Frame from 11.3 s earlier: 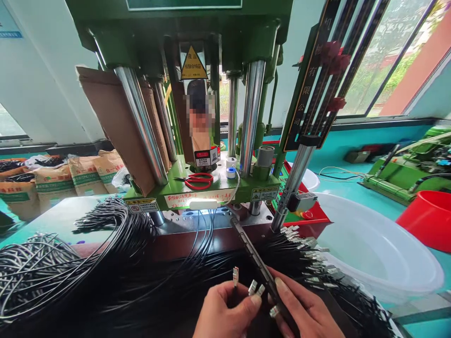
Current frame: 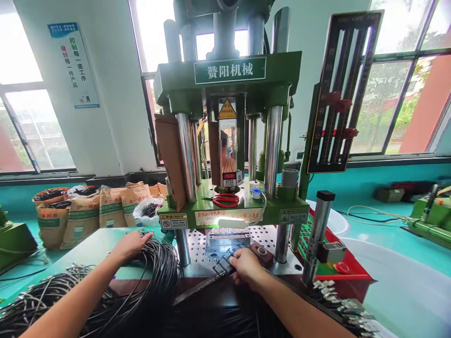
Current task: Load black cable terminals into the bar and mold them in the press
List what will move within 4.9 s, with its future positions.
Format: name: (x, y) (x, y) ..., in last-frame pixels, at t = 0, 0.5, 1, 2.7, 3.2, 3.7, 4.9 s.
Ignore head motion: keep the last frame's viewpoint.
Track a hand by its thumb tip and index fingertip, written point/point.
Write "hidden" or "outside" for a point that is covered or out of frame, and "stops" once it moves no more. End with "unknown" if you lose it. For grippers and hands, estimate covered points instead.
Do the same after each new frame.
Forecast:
slotted metal bar: hidden (288, 284) (303, 287) hidden hidden hidden hidden
slotted metal bar: (202, 285) (231, 270) hidden (210, 270) stops
bunch of black cables with terminals: hidden (276, 311) (276, 309) (237, 271) (236, 271) (242, 268) (238, 283)
left hand: (158, 232)/(144, 245) (231, 270)/(234, 270) (258, 266)/(254, 261) unknown

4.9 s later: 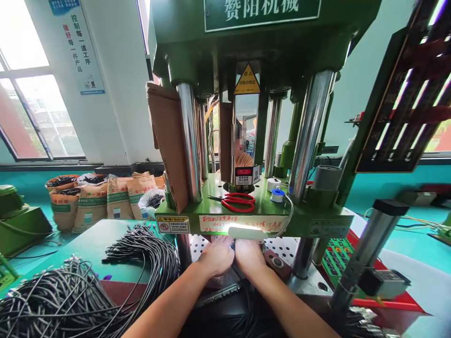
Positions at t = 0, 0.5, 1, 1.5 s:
bunch of black cables with terminals: (248, 302) (251, 284) (250, 283) (252, 305)
right hand: (231, 240)/(233, 236) (250, 248)/(253, 246) (247, 243)/(249, 241) (243, 247)/(241, 243)

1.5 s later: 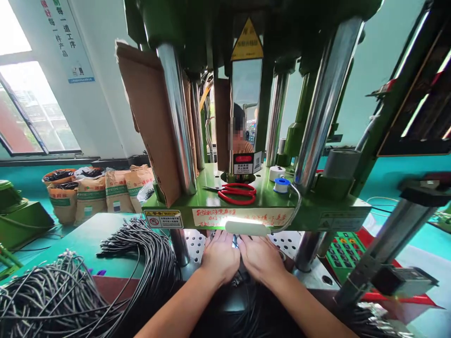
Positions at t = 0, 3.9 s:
bunch of black cables with terminals: (249, 300) (206, 297)
left hand: (235, 246)/(235, 237) outside
right hand: (241, 241)/(239, 237) (221, 335)/(211, 333)

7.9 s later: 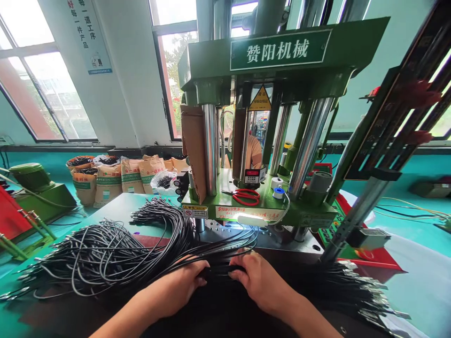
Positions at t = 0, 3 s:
bunch of black cables with terminals: (220, 270) (281, 318)
left hand: (201, 279)/(210, 269) (315, 324)/(298, 334)

